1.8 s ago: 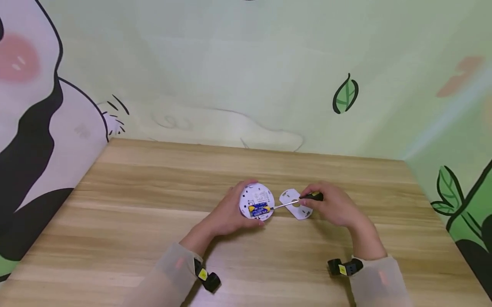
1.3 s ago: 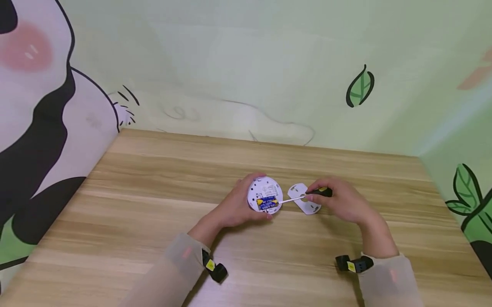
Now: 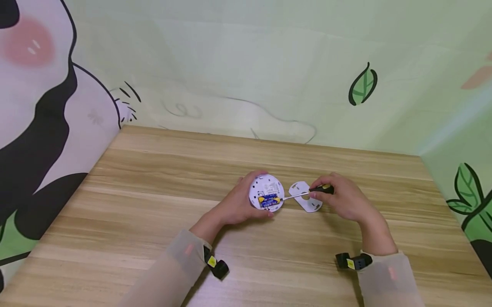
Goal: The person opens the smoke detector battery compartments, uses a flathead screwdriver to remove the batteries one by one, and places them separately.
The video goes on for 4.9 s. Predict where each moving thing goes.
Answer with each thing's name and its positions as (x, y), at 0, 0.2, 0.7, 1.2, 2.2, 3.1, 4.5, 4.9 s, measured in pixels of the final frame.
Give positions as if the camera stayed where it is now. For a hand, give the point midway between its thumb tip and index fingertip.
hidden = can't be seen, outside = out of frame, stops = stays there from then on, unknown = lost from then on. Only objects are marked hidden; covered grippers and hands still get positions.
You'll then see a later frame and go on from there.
black-handled flathead screwdriver: (308, 193) (308, 192) (308, 193) (310, 192) (312, 192) (300, 185) (280, 193) (304, 182)
blue and yellow battery: (271, 203) (271, 203) (271, 202) (272, 202) (271, 201) (271, 202) (277, 199) (298, 189)
right hand: (303, 190) (303, 190) (303, 190) (304, 190) (305, 189) (294, 189) (277, 196) (298, 189)

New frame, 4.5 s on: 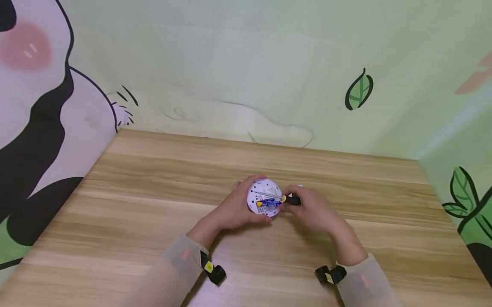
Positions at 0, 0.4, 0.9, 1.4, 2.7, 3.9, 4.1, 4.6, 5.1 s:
black-handled flathead screwdriver: (278, 197) (301, 185) (319, 181) (323, 185) (318, 186) (297, 202) stops
blue and yellow battery: (275, 203) (296, 192) (315, 190) (320, 194) (316, 195) hidden hidden hidden hidden
right hand: (275, 200) (296, 193) (313, 191) (318, 195) (312, 193) (293, 201) stops

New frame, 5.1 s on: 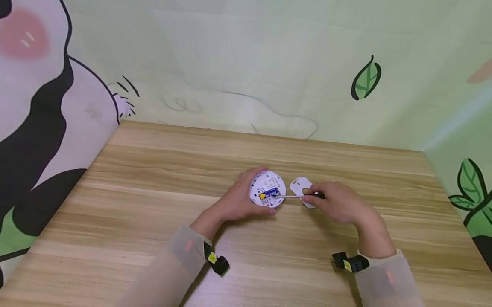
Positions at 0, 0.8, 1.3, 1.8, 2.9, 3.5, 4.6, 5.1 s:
right hand: (296, 194) (298, 190) (292, 187) (297, 189) (295, 194) (293, 195) (291, 200) (293, 205)

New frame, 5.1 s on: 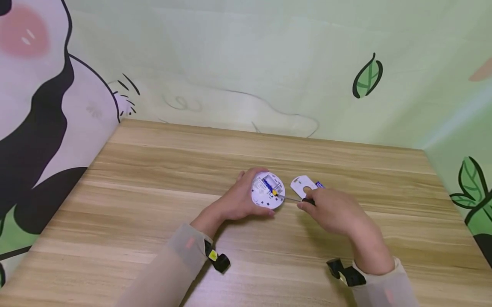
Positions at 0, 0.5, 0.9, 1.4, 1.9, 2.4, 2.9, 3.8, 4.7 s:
black-handled flathead screwdriver: (298, 200) (298, 202) (298, 204) (297, 205) (297, 208) (300, 207) (306, 206) (302, 190) (287, 180)
right hand: (295, 204) (294, 203) (294, 206) (293, 210) (293, 214) (293, 214) (297, 212) (295, 198) (282, 189)

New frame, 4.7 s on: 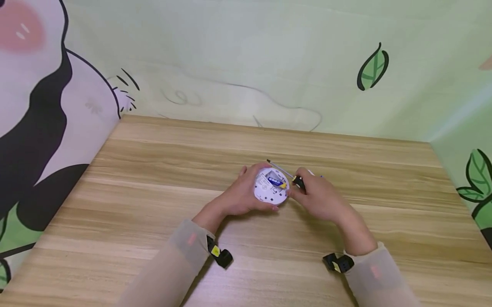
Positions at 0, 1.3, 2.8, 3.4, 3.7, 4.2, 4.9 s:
black-handled flathead screwdriver: (290, 176) (282, 179) (286, 178) (313, 165) (324, 162) (338, 164) (339, 168)
blue and yellow battery: (278, 182) (278, 186) (282, 185) (306, 173) (316, 170) (330, 172) (332, 178)
right hand: (284, 185) (279, 185) (284, 183) (306, 175) (316, 173) (329, 175) (330, 178)

